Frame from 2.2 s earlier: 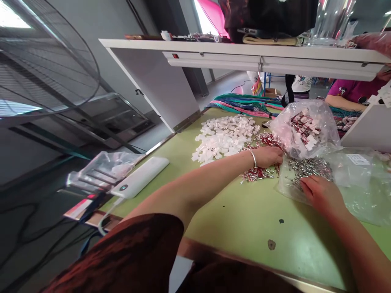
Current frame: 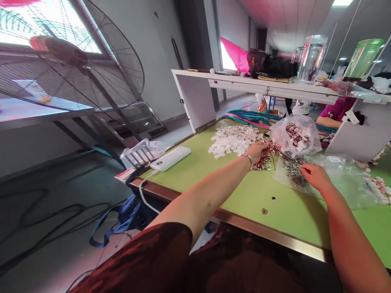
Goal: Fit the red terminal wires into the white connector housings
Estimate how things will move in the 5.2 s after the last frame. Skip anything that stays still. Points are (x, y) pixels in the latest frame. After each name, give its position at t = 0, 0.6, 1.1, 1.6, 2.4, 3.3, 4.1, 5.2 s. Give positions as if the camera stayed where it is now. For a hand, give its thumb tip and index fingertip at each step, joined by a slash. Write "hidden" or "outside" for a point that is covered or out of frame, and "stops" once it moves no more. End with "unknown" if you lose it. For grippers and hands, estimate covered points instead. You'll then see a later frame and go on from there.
red terminal wire: hidden (268, 159) (268, 164) (268, 170) (272, 181) (273, 180) (271, 180) (278, 169)
left hand: (272, 143)/(271, 145) (271, 153)/(270, 156) (273, 159)/(269, 163) (273, 161)/(271, 170) (277, 168)/(276, 169) (276, 172)/(280, 170) (278, 172)/(278, 173) (275, 171)/(277, 169)
right hand: (300, 168)/(300, 173) (270, 169)/(269, 176) (278, 171)/(278, 174) (273, 176)/(274, 185) (271, 171)/(277, 181) (272, 176)/(276, 183) (272, 175)/(275, 184) (281, 167)/(282, 171)

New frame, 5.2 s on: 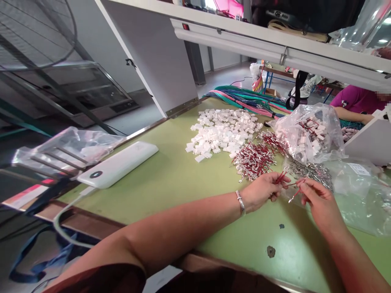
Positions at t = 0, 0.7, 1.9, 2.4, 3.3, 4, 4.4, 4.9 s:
red terminal wire: (295, 192) (286, 196) (278, 184) (281, 188) (269, 216) stops
red terminal wire: hidden hidden hidden hidden (277, 180) (279, 186) (279, 184) (278, 189)
left hand: (286, 189)/(289, 184) (287, 178)/(283, 187) (288, 189)/(284, 195) (285, 190)/(283, 195) (285, 183)/(282, 193) (288, 189)/(283, 198) (286, 188)/(282, 196) (281, 190)/(283, 196)
right hand: (298, 186)/(296, 189) (290, 188)/(289, 194) (299, 187)/(295, 186) (294, 192)/(288, 192) (298, 190)/(297, 194) (295, 189)/(293, 191) (293, 189)/(290, 194) (292, 192)/(290, 197)

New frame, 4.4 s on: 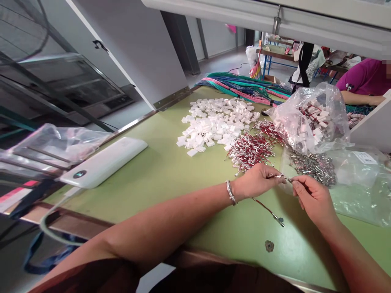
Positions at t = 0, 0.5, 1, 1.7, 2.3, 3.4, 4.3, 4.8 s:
red terminal wire: (279, 177) (277, 181) (279, 186) (258, 211) stops
red terminal wire: hidden hidden hidden (273, 170) (275, 173) (262, 205) stops
left hand: (285, 181)/(281, 189) (280, 184)/(282, 190) (276, 180)/(282, 183) (282, 174)/(282, 183) (282, 177)/(282, 185) (264, 191)/(270, 200) (283, 179)/(280, 190) (277, 187)/(272, 192)
right hand: (293, 182)/(290, 187) (292, 185)/(289, 190) (290, 188)/(290, 197) (297, 171)/(296, 173) (291, 182)/(288, 183) (315, 179)/(314, 187) (302, 181)/(297, 181) (287, 190)/(282, 195)

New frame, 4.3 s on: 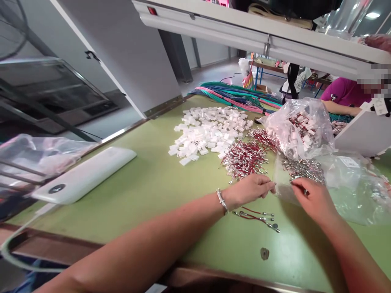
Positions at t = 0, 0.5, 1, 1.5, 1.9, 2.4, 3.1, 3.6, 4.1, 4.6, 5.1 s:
red terminal wire: (270, 187) (273, 191) (255, 204) (259, 209) (259, 209) (259, 209) (259, 209) (259, 209) hidden hidden hidden
red terminal wire: hidden hidden hidden (271, 189) (270, 189) (272, 189) (254, 208) (254, 208) (254, 208) hidden hidden
red terminal wire: hidden hidden hidden hidden hidden hidden hidden (255, 148) (267, 179) (268, 196) (238, 220)
left hand: (276, 184)/(274, 196) (271, 192)/(266, 198) (268, 175)/(269, 181) (270, 191)/(264, 200) (274, 192)/(270, 201) (274, 191)/(270, 201) (262, 169)/(264, 170) (256, 149)/(258, 152) (273, 180)/(273, 187) (273, 197)/(272, 199) (222, 151)/(220, 158)
right hand: (294, 186)/(290, 186) (281, 195)/(276, 200) (272, 206)/(269, 210) (301, 183)/(299, 186) (291, 186)/(289, 187) (282, 193)/(278, 195) (278, 201)/(276, 205) (292, 178)/(290, 181) (286, 184)/(281, 182) (280, 195)/(282, 206) (272, 203)/(268, 205)

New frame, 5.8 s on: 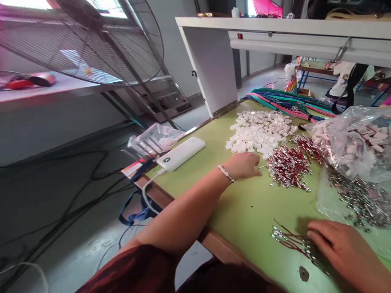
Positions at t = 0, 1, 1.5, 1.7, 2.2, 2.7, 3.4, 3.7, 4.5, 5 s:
red terminal wire: (261, 167) (300, 201) (300, 215) (300, 217) (288, 226) stops
red terminal wire: hidden hidden hidden hidden hidden hidden (314, 158) (312, 182) (303, 191) (305, 199)
left hand: (257, 170)/(254, 167) (305, 206)/(304, 212) (298, 212)/(297, 218) (297, 215)/(296, 219) (291, 178)/(291, 180) (296, 178)/(295, 179) (316, 158)/(314, 165) (316, 184)/(312, 191) (312, 198)/(306, 202) (308, 205)/(304, 211)
right hand: (310, 231)/(307, 230) (330, 201)/(327, 201) (307, 214)/(310, 228) (307, 216)/(312, 230) (334, 212)/(328, 217) unknown

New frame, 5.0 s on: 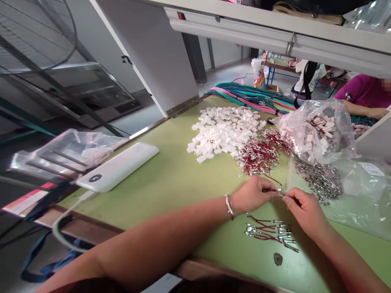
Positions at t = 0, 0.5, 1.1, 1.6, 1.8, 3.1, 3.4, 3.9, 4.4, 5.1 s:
red terminal wire: (274, 191) (274, 193) (264, 211) (264, 211) (264, 211) (264, 211) (264, 211) (264, 211) (264, 211) hidden
red terminal wire: hidden (265, 172) (270, 182) (274, 189) (274, 190) (262, 245) stops
red terminal wire: (273, 179) (273, 179) (273, 179) (273, 179) (273, 179) (279, 182) (280, 185) (276, 185) (278, 188) (278, 202)
left hand: (279, 195)/(277, 201) (273, 177)/(275, 185) (274, 184)/(272, 192) (280, 192)/(274, 201) (281, 193)/(273, 203) (274, 181)/(277, 180) (276, 184)/(276, 186) (280, 186)/(281, 193) (281, 190)/(283, 194) (269, 200)/(276, 206)
right hand: (284, 197)/(286, 206) (283, 202)/(282, 210) (313, 192)/(311, 193) (290, 194)/(284, 192) (286, 196)/(279, 196) (287, 210)/(286, 218) (305, 185)/(301, 184) (295, 192)/(292, 193) (292, 193)/(288, 194) (286, 204)/(283, 210)

